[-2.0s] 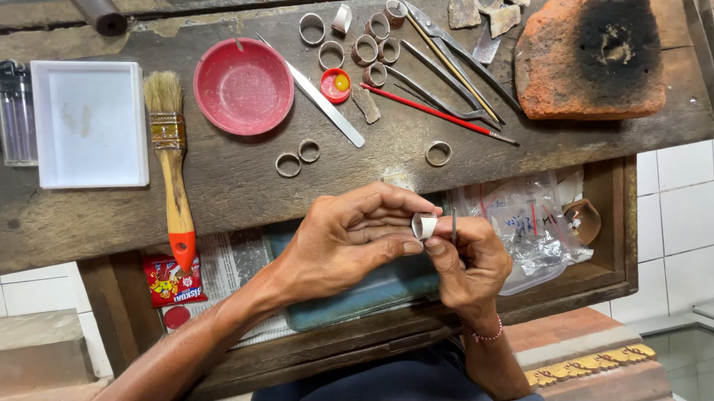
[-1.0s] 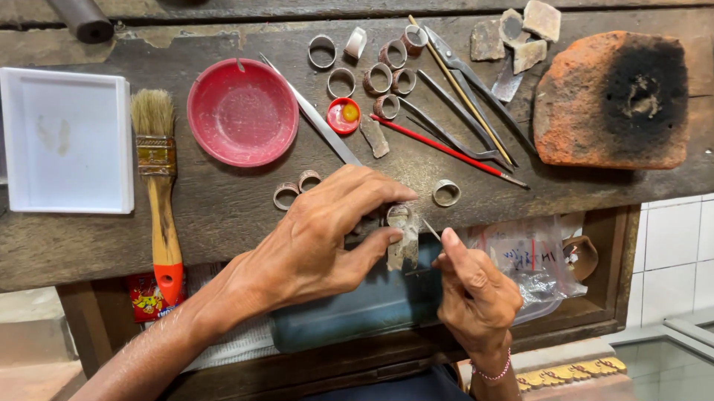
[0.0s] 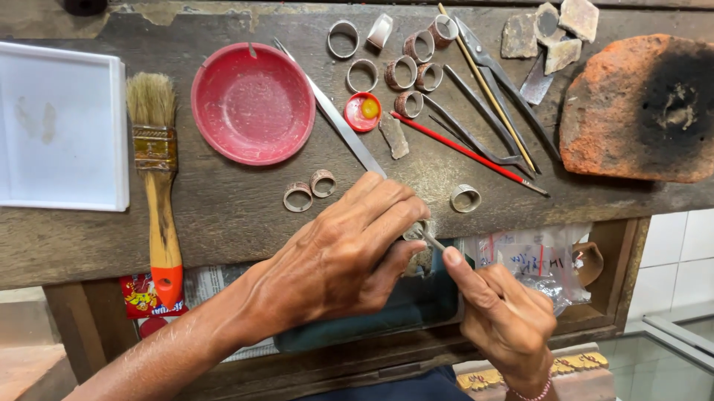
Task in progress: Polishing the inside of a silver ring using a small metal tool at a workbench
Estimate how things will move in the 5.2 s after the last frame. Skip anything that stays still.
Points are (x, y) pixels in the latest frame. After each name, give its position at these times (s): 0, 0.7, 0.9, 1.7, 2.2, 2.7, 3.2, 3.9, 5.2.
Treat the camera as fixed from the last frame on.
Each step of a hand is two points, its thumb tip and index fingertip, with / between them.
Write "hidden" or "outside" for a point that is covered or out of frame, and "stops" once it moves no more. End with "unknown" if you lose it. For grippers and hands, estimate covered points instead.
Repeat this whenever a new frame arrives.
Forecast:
small metal file: (434, 242) (428, 235) (436, 242) (428, 235) (430, 226) (435, 233) (439, 240) (430, 231) (436, 241)
right hand: (473, 269)/(452, 254) (493, 263)/(451, 247) (495, 268)/(457, 255) (485, 264)/(452, 248) (484, 251)/(448, 234) (500, 255)/(456, 242) (509, 267)/(460, 252) (485, 259)/(447, 241) (505, 274)/(458, 256)

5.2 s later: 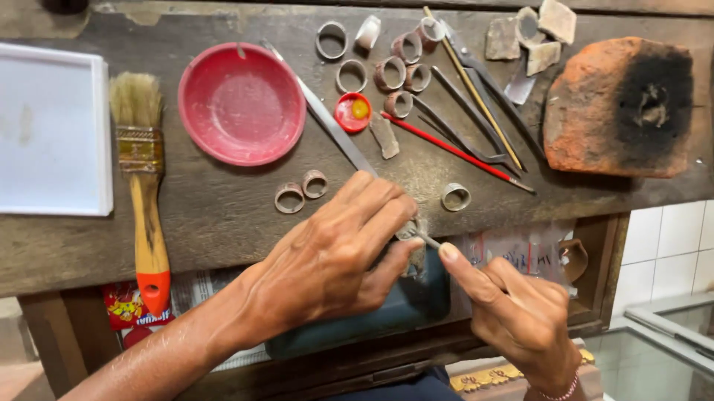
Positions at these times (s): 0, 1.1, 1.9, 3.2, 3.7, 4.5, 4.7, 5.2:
small metal file: (427, 238) (423, 237) (426, 241) (429, 238) (429, 235) (418, 224) (426, 233) (423, 239)
right hand: (495, 269)/(449, 252) (479, 266)/(446, 249) (491, 272)/(447, 252) (487, 261)/(451, 247) (486, 256)/(448, 243) (479, 242)/(438, 231) (489, 253)/(446, 240) (487, 266)/(447, 250)

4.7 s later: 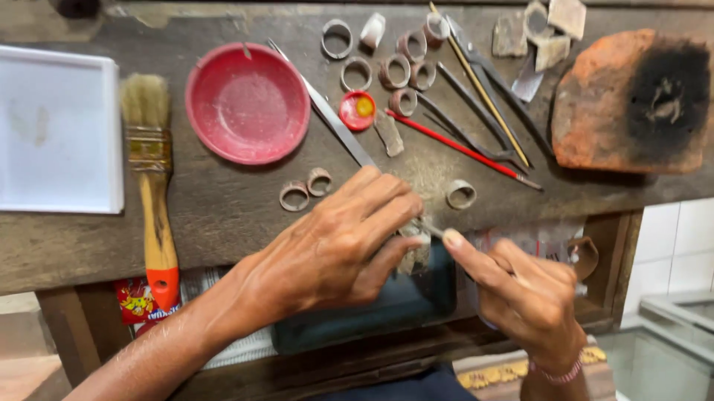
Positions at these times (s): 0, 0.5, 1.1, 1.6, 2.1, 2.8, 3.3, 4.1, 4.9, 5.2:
wide silver ring: (409, 227) (410, 228) (411, 228) (414, 231) (416, 233) (420, 229) (417, 230) (443, 295) (438, 288) (440, 286)
small metal file: (432, 231) (429, 237) (432, 238) (428, 226) (435, 232) (421, 226) (435, 239) (477, 274) (474, 261) (471, 268)
left hand: (418, 236)/(418, 220) (425, 239)/(415, 220) (428, 239)/(411, 226) (429, 241)/(414, 227) (426, 249)/(425, 220) (426, 239)/(424, 224) (429, 242)/(424, 223) (447, 337)/(462, 293) (436, 320)/(458, 287) (438, 320)/(453, 265)
right hand: (496, 251)/(452, 238) (493, 264)/(452, 248) (490, 268)/(455, 250) (503, 259)/(450, 238) (477, 266)/(458, 246) (482, 255)/(442, 235) (504, 266)/(459, 250) (459, 287)/(464, 274) (453, 279)/(458, 267) (455, 281)/(456, 266)

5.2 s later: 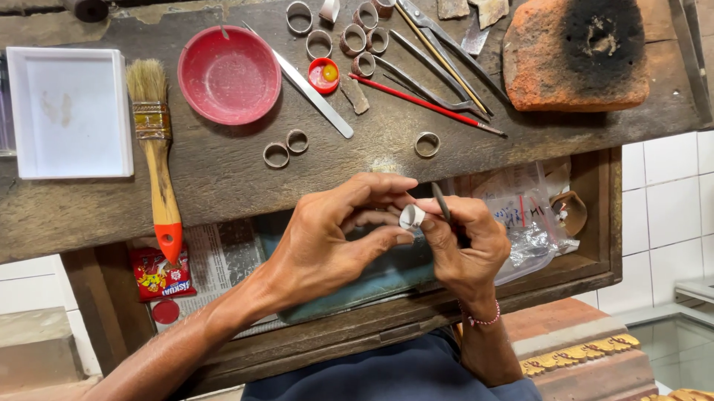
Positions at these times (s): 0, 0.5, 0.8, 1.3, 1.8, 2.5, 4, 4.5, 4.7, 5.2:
wide silver ring: (412, 217) (408, 210) (411, 209) (408, 213) (407, 212) (404, 207) (411, 210) (404, 205) (402, 199) (400, 199)
small metal file: (442, 204) (449, 218) (444, 221) (438, 221) (433, 214) (431, 208) (426, 213) (434, 204) (454, 192) (428, 192)
left hand: (408, 240)/(413, 185) (395, 210)/(412, 195) (405, 233)/(419, 193) (407, 237)/(419, 196) (406, 232)/(417, 187) (402, 231)/(413, 194) (406, 238)/(416, 197) (405, 229)/(410, 190) (401, 221)/(407, 187) (400, 223)/(407, 186)
right hand: (429, 218)/(430, 205) (426, 225)/(436, 219) (421, 225)/(433, 224) (420, 225)/(430, 226) (420, 224)/(429, 219) (422, 220)/(427, 211) (423, 227)/(425, 215) (431, 221)/(427, 207) (442, 211)/(439, 196) (426, 210)/(426, 190)

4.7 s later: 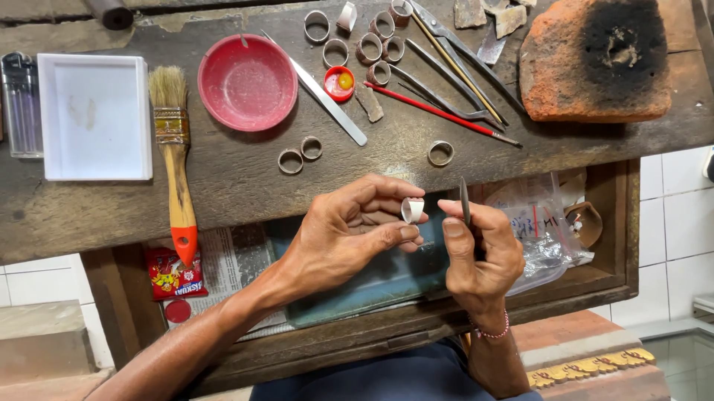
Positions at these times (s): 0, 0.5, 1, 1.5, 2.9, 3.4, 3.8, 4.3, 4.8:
wide silver ring: (413, 209) (410, 208) (410, 209) (408, 206) (390, 174) (393, 168) (390, 167) stops
small metal file: (465, 203) (439, 202) (434, 205) (431, 205) (430, 184) (410, 185) (411, 187) (410, 189) (404, 184)
left hand: (411, 232)/(418, 197) (410, 233)/(418, 196) (410, 233)/(417, 197) (409, 230)/(413, 197) (382, 191)/(396, 162) (397, 186)/(399, 159) (396, 180)/(393, 155) (391, 176)/(390, 160) (390, 179)/(389, 163)
right hand: (453, 221)/(450, 206) (436, 220)/(436, 200) (433, 221)/(430, 201) (431, 224)/(427, 204) (449, 218)/(448, 191) (437, 215)/(429, 192) (440, 221)/(429, 198) (447, 216)/(427, 196) (457, 206)/(420, 190)

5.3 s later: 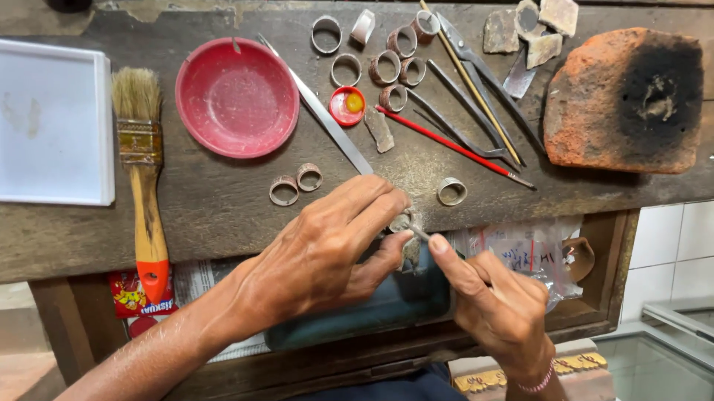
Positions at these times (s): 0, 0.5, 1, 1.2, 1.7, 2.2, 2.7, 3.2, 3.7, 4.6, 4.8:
small metal file: (419, 233) (420, 234) (414, 222) (413, 225) (421, 232) (421, 236) (418, 232) (420, 237) (414, 230) (418, 234) (411, 221)
right hand: (467, 259)/(436, 242) (476, 265)/(440, 244) (469, 254)/(435, 231) (468, 252)/(433, 233) (484, 261)/(442, 243) (476, 265)/(438, 248) (460, 263)/(433, 243) (462, 267)/(438, 248) (463, 268)/(434, 244) (469, 268)/(436, 248) (463, 256)/(430, 235)

